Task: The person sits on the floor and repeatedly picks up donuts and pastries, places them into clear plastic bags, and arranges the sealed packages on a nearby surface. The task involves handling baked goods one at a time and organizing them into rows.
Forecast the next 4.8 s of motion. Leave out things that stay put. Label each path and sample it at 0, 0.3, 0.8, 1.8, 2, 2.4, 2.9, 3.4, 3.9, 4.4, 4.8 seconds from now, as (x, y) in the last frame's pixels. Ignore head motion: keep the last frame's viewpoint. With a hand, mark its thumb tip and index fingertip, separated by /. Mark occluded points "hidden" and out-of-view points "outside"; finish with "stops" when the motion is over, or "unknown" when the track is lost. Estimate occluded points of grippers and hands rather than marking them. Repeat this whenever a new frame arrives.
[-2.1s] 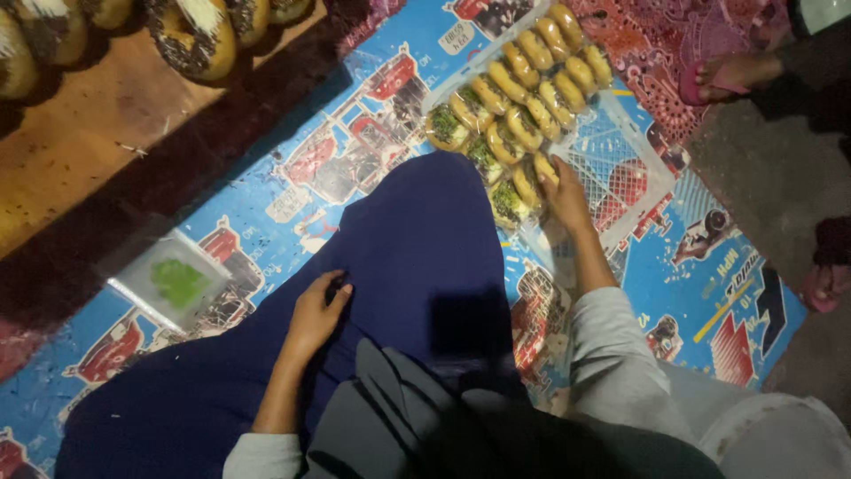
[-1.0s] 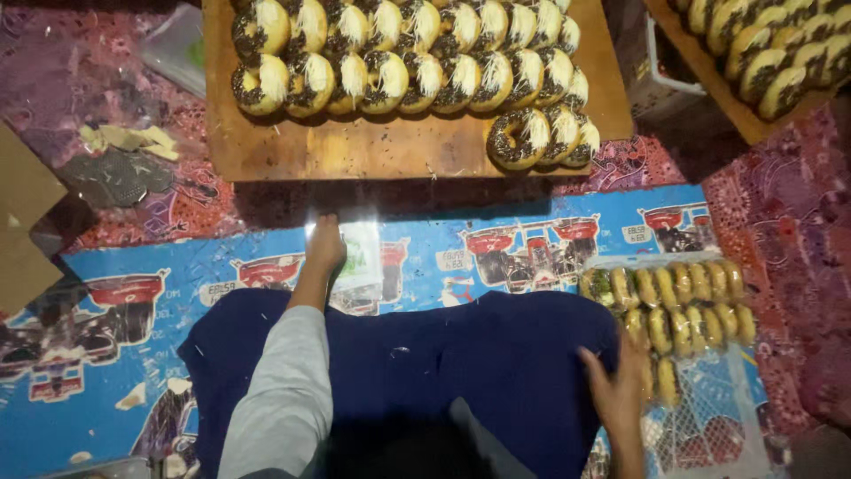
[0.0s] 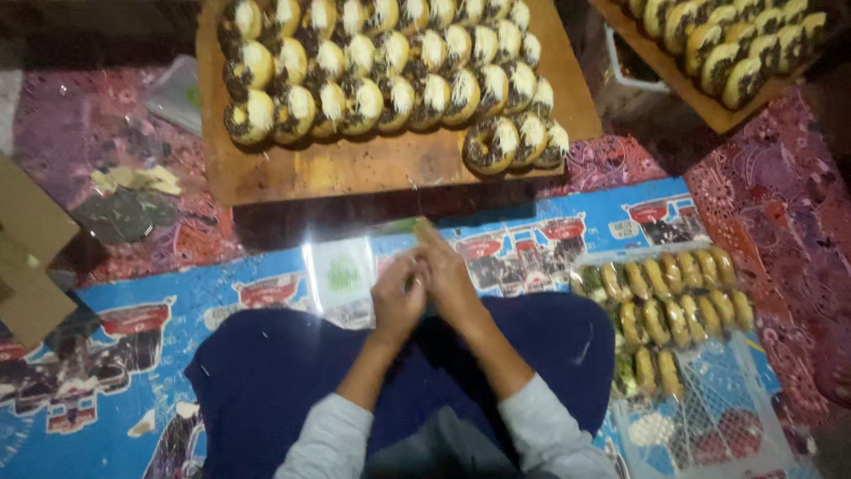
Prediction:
chocolate and cheese donut: (491, 145) (491, 145) (491, 145) (430, 203) (426, 208) (372, 263) (261, 429) (270, 404) (273, 379) (233, 374) (268, 373)
clear plastic bag with green logo: (403, 242) (412, 225) (401, 202) (426, 203) (421, 209) (369, 265) (260, 421) (270, 401) (273, 379) (234, 373) (270, 375)
left hand: (413, 265)/(410, 256) (388, 220)/(387, 201) (377, 184)/(386, 180) (449, 260)/(416, 228) (431, 264)/(418, 251) (399, 323)/(392, 297) (223, 394)/(229, 381) (226, 395)/(232, 380) (180, 390)/(231, 359) (200, 415)/(210, 423) (245, 400)/(248, 409)
right hand: (419, 263)/(417, 229) (415, 268)/(413, 228) (496, 187)/(508, 110) (410, 234)/(451, 184) (415, 240)/(451, 192) (387, 294)/(392, 241) (256, 410)/(259, 396) (328, 313)/(321, 296) (294, 338)/(279, 338) (272, 342)/(276, 349) (359, 317)/(366, 311)

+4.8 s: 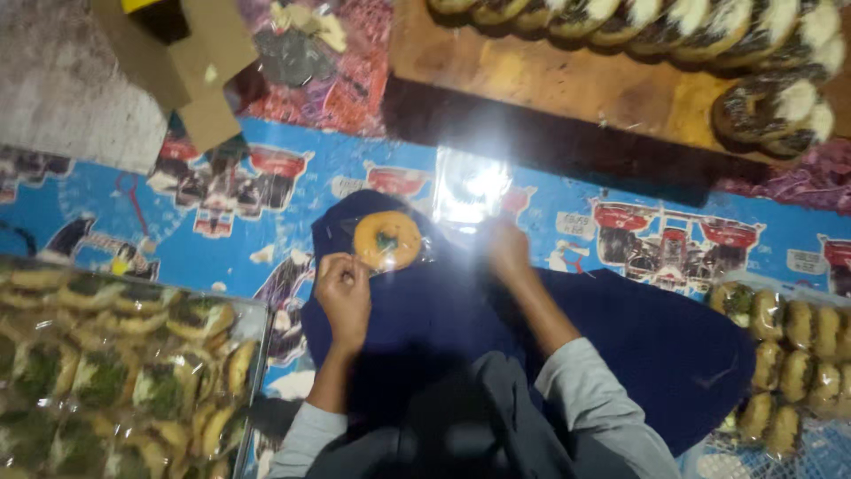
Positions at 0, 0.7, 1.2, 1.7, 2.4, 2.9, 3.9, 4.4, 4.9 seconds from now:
chocolate and cheese donut: (387, 241) (538, 214) (541, 222) stops
chocolate and cheese donut: (763, 109) (763, 109) (763, 109) (763, 109) (763, 109) (763, 109) (599, 124) (559, 123) (384, 258)
clear plastic bag with green logo: (387, 243) (537, 214) (541, 222) stops
clear plastic bag with green logo: (471, 190) (476, 168) (504, 165) (494, 174) (540, 133) (611, 124) (604, 116) (560, 125) (384, 257)
left hand: (361, 256)/(361, 265) (463, 150)/(470, 144) (488, 135)/(485, 105) (474, 145)/(476, 137) (540, 172)/(540, 152) (582, 85)/(589, 83) (559, 116)/(603, 103) (570, 215)/(573, 191) (359, 242)/(371, 233)
right hand: (476, 226)/(483, 222) (570, 173)/(570, 169) (521, 152)/(522, 147) (531, 181)/(537, 194) (543, 166)/(562, 120) (716, 161)/(777, 106) (584, 164)/(653, 115) (558, 166)/(598, 125) (414, 242)/(421, 231)

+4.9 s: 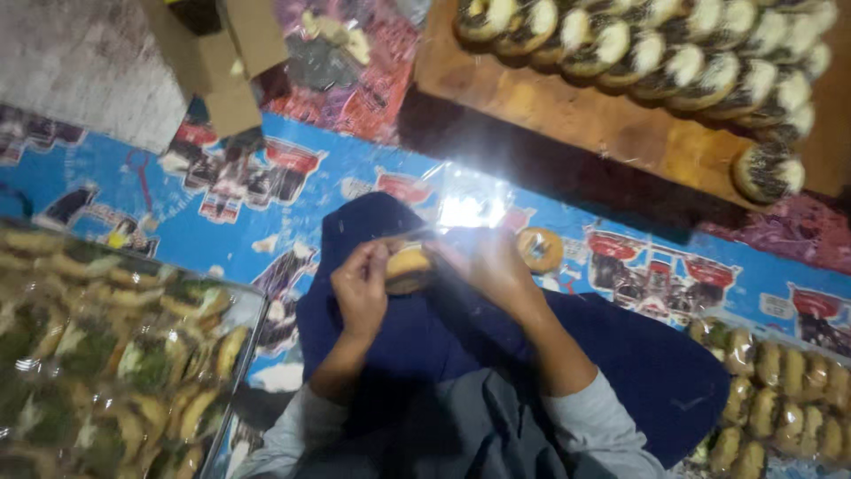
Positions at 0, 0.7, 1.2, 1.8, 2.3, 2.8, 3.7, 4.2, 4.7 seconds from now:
chocolate and cheese donut: (406, 266) (384, 282) (392, 277) (401, 284) (370, 254) (388, 268) (558, 252) (539, 262) (539, 262)
clear plastic bag with green logo: (408, 262) (391, 278) (396, 276) (401, 286) (369, 257) (387, 270) (557, 252) (539, 262) (539, 262)
clear plastic bag with green logo: (472, 202) (472, 202) (472, 202) (472, 202) (472, 202) (472, 202) (472, 202) (472, 202) (500, 197)
left hand: (385, 249)/(397, 243) (367, 256)/(378, 251) (360, 262)/(368, 254) (353, 256)/(374, 254) (329, 251)/(336, 256) (349, 264)/(351, 279) (536, 246)/(516, 242) (477, 178)/(466, 172) (480, 165)/(473, 162)
right hand: (434, 255)/(441, 247) (402, 265)/(394, 252) (462, 218)/(460, 201) (423, 248)/(412, 249) (397, 260)/(397, 238) (422, 262)/(427, 275) (573, 243)/(582, 249) (636, 244)/(662, 231) (545, 183)/(549, 169)

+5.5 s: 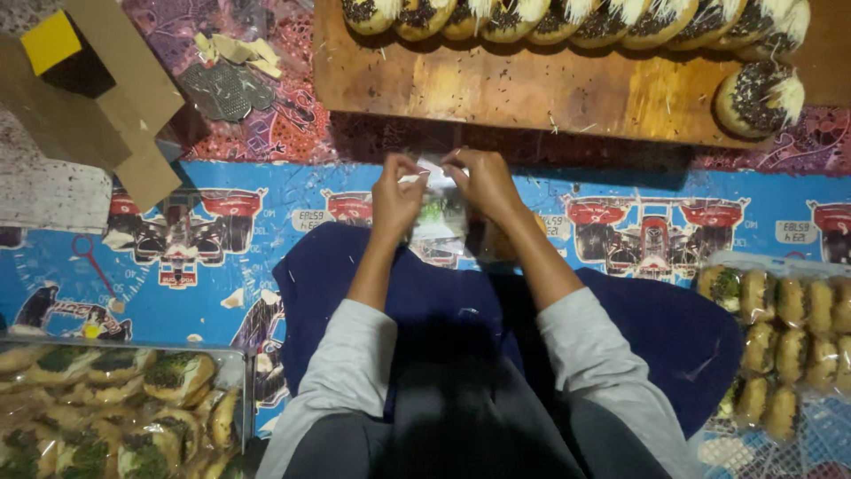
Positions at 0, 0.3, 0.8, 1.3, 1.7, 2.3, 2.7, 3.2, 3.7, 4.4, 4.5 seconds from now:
chocolate and cheese donut: (759, 100) (759, 100) (759, 100) (759, 100) (722, 132) (552, 188) (518, 185) (334, 338) (318, 384) (335, 334) (335, 337)
clear plastic bag with green logo: (436, 202) (436, 203) (512, 170) (552, 152) (557, 130) (542, 177) (514, 180) (343, 324) (330, 368) (344, 327) (344, 330)
left hand: (423, 177)/(413, 167) (411, 176)/(409, 166) (499, 206)/(485, 161) (513, 120)/(528, 122) (495, 110)/(540, 106) (490, 153)/(530, 130) (527, 238)/(514, 225) (322, 317)/(325, 305) (309, 327)/(313, 316) (264, 314)/(307, 291) (287, 305)/(317, 293)
right hand: (442, 172)/(442, 163) (460, 175)/(461, 161) (505, 213)/(524, 163) (710, 178)/(809, 93) (703, 180)/(743, 123) (545, 222)/(602, 168) (518, 215)/(556, 168) (372, 311)/(376, 288) (320, 340)/(296, 323) (369, 299)/(356, 290) (359, 294)/(348, 287)

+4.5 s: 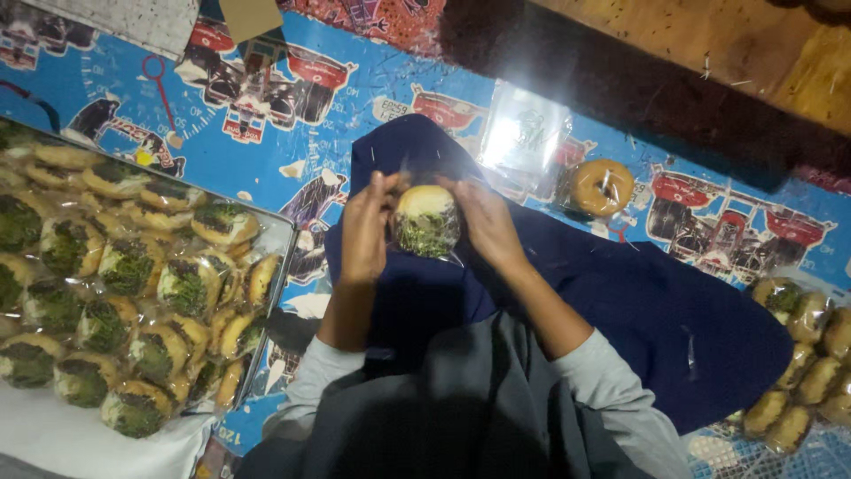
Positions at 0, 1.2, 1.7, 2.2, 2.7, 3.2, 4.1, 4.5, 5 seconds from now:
chocolate and cheese donut: hidden hidden hidden (614, 178) (610, 169) (582, 182) (788, 369) outside (814, 407)
chocolate and cheese donut: (601, 188) hidden hidden (601, 171) (598, 161) (568, 178) (775, 362) outside (792, 399)
chocolate and cheese donut: (427, 221) (582, 174) (596, 173) (572, 163) (567, 155) (539, 175) (774, 320) outside (771, 396)
clear plastic bag with green logo: hidden hidden hidden (615, 182) (611, 171) (582, 183) (788, 369) outside (814, 407)
clear plastic bag with green logo: (601, 188) hidden hidden (601, 171) (598, 161) (568, 178) (775, 362) outside (792, 399)
clear plastic bag with green logo: (427, 221) (569, 177) (586, 177) (557, 164) (552, 155) (529, 178) (754, 314) outside (768, 395)
left hand: (376, 180)/(403, 179) (518, 170)/(510, 175) (588, 173)/(563, 167) (562, 147)/(577, 151) (562, 141)/(586, 140) (529, 167)/(543, 162) (788, 330)/(787, 269) (721, 284)/(726, 268) (574, 288)/(577, 247)
right hand: (460, 184)/(440, 179) (596, 163)/(586, 165) (668, 175)/(665, 181) (658, 162)/(650, 166) (726, 153)/(758, 131) (687, 170)/(716, 154) (814, 360)/(849, 315) outside (792, 399)/outside

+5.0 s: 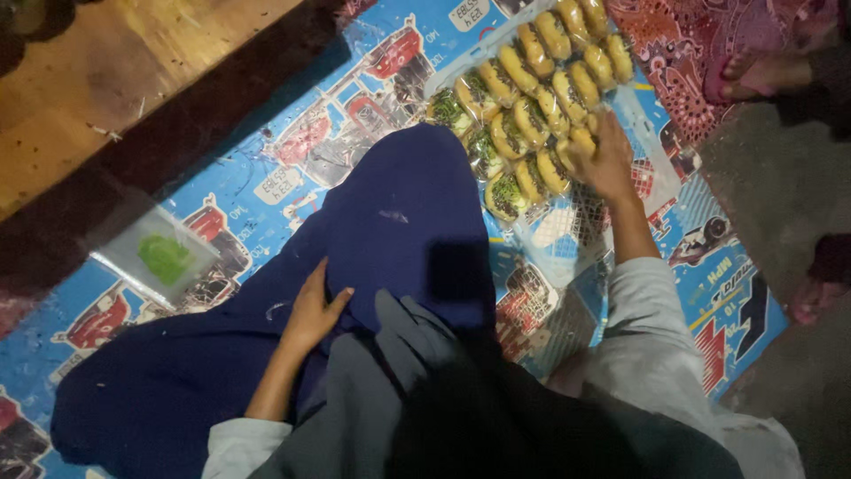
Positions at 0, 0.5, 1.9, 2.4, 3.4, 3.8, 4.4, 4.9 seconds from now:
chocolate and cheese donut: (598, 130) (615, 126) (615, 126) hidden hidden hidden hidden hidden
chocolate and cheese donut: (581, 144) (599, 140) (599, 140) hidden hidden hidden hidden hidden
chocolate and cheese donut: outside outside outside outside outside outside outside (101, 465)
clear plastic bag with green logo: (598, 130) (615, 126) (615, 126) hidden hidden hidden hidden hidden
clear plastic bag with green logo: (581, 144) (599, 140) (599, 140) hidden hidden hidden hidden hidden
clear plastic bag with green logo: (160, 255) (160, 255) (103, 300) outside outside outside (24, 395) (134, 430)
left hand: (350, 291)/(323, 258) (250, 256)/(239, 249) (22, 298)/(10, 301) outside outside outside outside (71, 451)/(73, 436)
right hand: (572, 153)/(610, 112) (633, 122)/(653, 122) outside outside outside outside (11, 430)/outside outside

